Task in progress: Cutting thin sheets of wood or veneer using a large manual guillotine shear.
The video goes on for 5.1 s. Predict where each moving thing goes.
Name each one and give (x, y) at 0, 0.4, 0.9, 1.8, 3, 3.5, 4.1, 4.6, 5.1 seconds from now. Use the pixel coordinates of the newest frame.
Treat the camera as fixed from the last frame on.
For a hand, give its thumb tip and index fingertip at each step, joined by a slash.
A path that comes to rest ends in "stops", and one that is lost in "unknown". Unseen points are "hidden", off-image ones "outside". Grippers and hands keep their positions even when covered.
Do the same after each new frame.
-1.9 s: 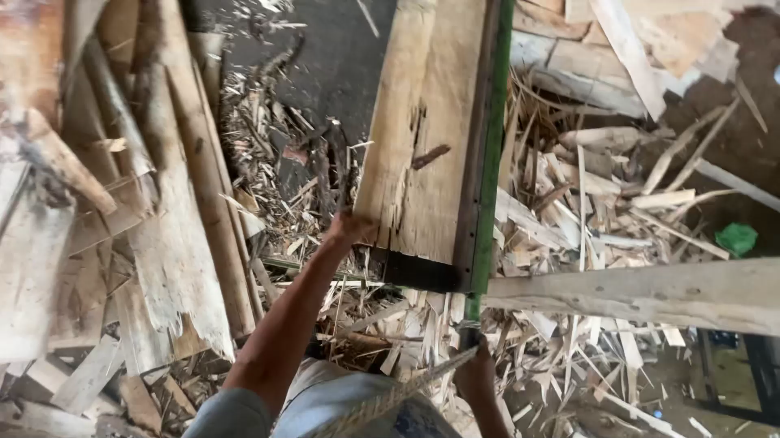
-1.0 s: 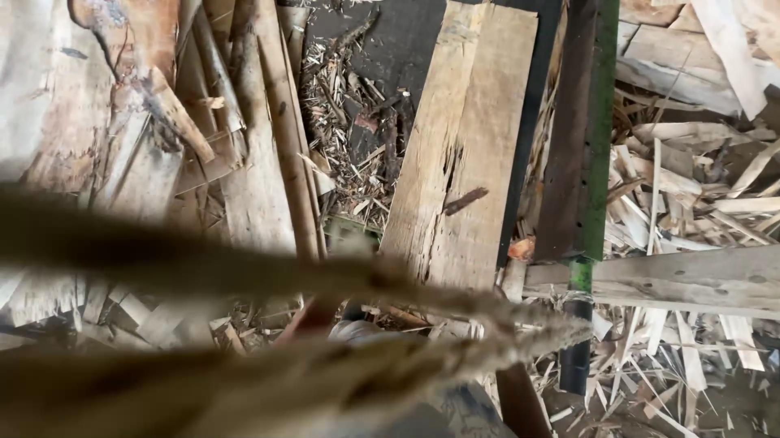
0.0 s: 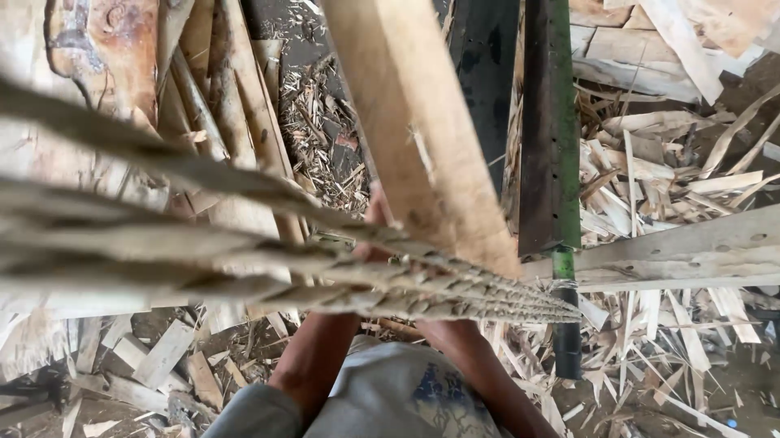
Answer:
pale cracked veneer sheet: (420, 128) (376, 163) (364, 174) (239, 202) hidden hidden hidden hidden hidden
left hand: (403, 207)/(429, 185) (345, 228)/(372, 232) (350, 238)/(349, 223) (252, 320)/(229, 299) (60, 365)/(70, 346) (140, 332)/(144, 314) (35, 303)/(26, 292) (62, 231)/(13, 210) (55, 214)/(40, 206)
right hand: (433, 280)/(436, 274) (436, 288)/(438, 278) (437, 299)/(437, 283) (367, 320)/(364, 304) (171, 329)/(169, 315) (258, 339)/(270, 309) (174, 304)/(181, 283) (114, 248)/(122, 211) (110, 263)/(118, 227)

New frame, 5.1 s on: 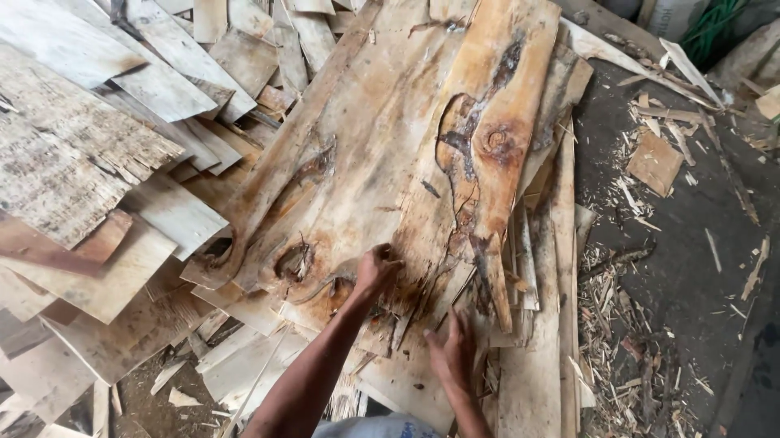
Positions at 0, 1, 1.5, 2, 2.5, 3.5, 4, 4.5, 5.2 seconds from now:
orange veneer piece with dark knot: (490, 140) (490, 140) (490, 140) (513, 163) (506, 153) (513, 151) (511, 150) (577, 182) (590, 187)
wide pale knotty veneer sheet: (347, 158) (347, 158) (347, 158) (358, 167) (361, 173) (379, 182) (381, 163) stops
left hand: (404, 260)/(387, 241) (383, 298)/(374, 272) (426, 284)/(422, 287) (403, 293)/(399, 281) (354, 289)/(337, 260) (383, 282)/(367, 256) (380, 284)/(365, 260) (379, 283)/(364, 259) (390, 294)/(366, 254)
right hand: (428, 330)/(453, 305) (412, 322)/(416, 309) (471, 362)/(511, 344) (477, 355)/(481, 347) (484, 363)/(491, 345) (436, 241)/(441, 209) (457, 232)/(459, 212) (580, 237)/(591, 211) (518, 284)/(543, 269)

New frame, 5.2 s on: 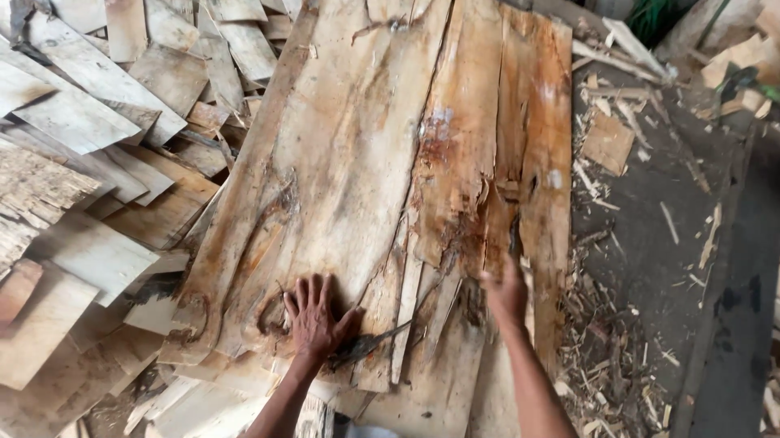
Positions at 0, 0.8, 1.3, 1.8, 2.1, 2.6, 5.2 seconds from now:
orange veneer piece with dark knot: (536, 164) (568, 282) stops
long orange veneer strip: (457, 152) (448, 135) (491, 145) (628, 144) (653, 205) (623, 283) (591, 355)
tan veneer strip with narrow tail: hidden hidden hidden (586, 85) (616, 96) (582, 82) hidden
left hand: (359, 310)/(326, 273) (354, 306)/(322, 270) (356, 307)/(325, 269) (440, 297)/(420, 259) (433, 290)/(420, 258) (435, 287)/(423, 259) unknown
right hand: (485, 272)/(506, 252) (412, 241)/(421, 211) (481, 224)/(480, 226) (636, 237)/(633, 229) (685, 322)/(679, 319) (644, 436)/(637, 430) outside/(593, 407)

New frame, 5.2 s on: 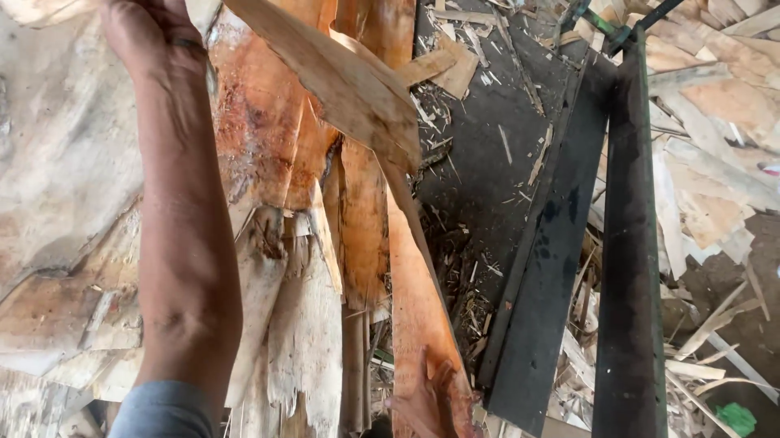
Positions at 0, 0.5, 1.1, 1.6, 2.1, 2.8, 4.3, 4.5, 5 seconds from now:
green shear blade arm with handle: (631, 262) (631, 262) (631, 262) (631, 262) (631, 262) (631, 262) (631, 262) (621, 289) (651, 291)
long orange veneer strip: (420, 292) (420, 278) (431, 276) (461, 243) (539, 243) (502, 298) (550, 341) (578, 335) (601, 307)
right hand: (385, 400)/(431, 344) (389, 411)/(432, 354) (419, 424)/(452, 391) (421, 403)/(475, 370) unknown

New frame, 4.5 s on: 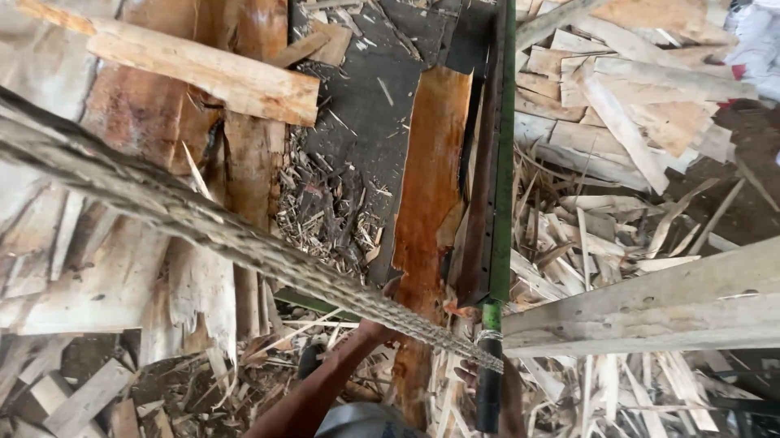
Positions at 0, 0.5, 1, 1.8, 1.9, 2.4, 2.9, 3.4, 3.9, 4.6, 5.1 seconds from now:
green shear blade arm with handle: (494, 176) (493, 161) (480, 156) (471, 155) (474, 149) (477, 158) (470, 170) (470, 165) (471, 168) (466, 182) (468, 176)
long orange veneer strip: (429, 207) (435, 177) (432, 117) (411, 132) (408, 138) (406, 167) (405, 194) (411, 200) (417, 185) (419, 194) (423, 177)
left hand: (410, 316)/(397, 278) (413, 302)/(402, 267) (377, 312)/(370, 281) (365, 314)/(365, 285) (364, 311)/(366, 282) (382, 279)/(388, 255) (384, 268)/(391, 249) (387, 247)/(385, 235) (389, 241)/(386, 232) (387, 245)/(386, 231) (395, 220)/(393, 211)
right hand: (493, 357)/(478, 351) (476, 362)/(487, 332) (455, 352)/(467, 314) (444, 338)/(451, 311) (446, 339)/(452, 312) (454, 350)/(461, 316) (442, 351)/(448, 328) (439, 342)/(449, 317) (441, 336)/(455, 313) (439, 338)/(447, 325) (443, 340)/(459, 322)

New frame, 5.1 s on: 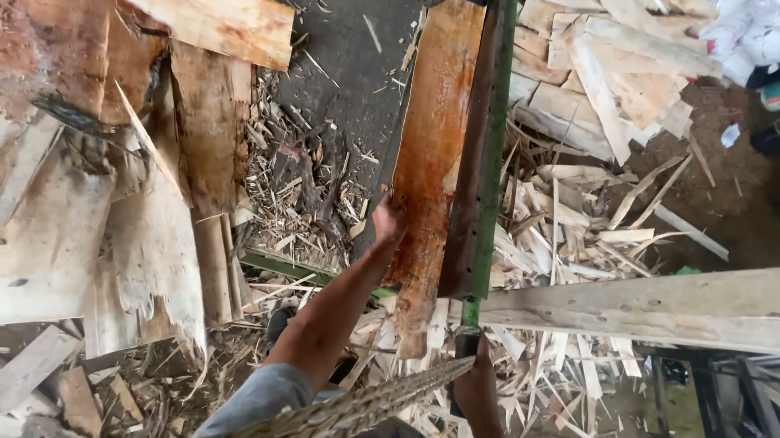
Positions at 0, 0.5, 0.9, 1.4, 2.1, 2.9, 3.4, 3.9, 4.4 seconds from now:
green shear blade arm with handle: (484, 158) (479, 171) (498, 175) (512, 195) (527, 177) (532, 186) (523, 203) (526, 186) (523, 181)
long orange veneer strip: (435, 158) (436, 159) (428, 162) (425, 170) (432, 150) (427, 140) (428, 152) (424, 134) (398, 174)
left hand: (399, 206)/(398, 194) (401, 204)/(398, 194) (392, 214)/(391, 196) (421, 243)/(407, 209) (428, 258)/(415, 227) (415, 236)/(408, 229) (412, 284)/(390, 244) (388, 242)/(386, 240) (362, 265)/(362, 241)
right hand: (453, 352)/(469, 332) (432, 358)/(451, 333) (457, 363)/(471, 345) (471, 364)/(481, 354) (472, 376)/(480, 363) (480, 379)/(488, 360) (474, 375)/(486, 365) stops

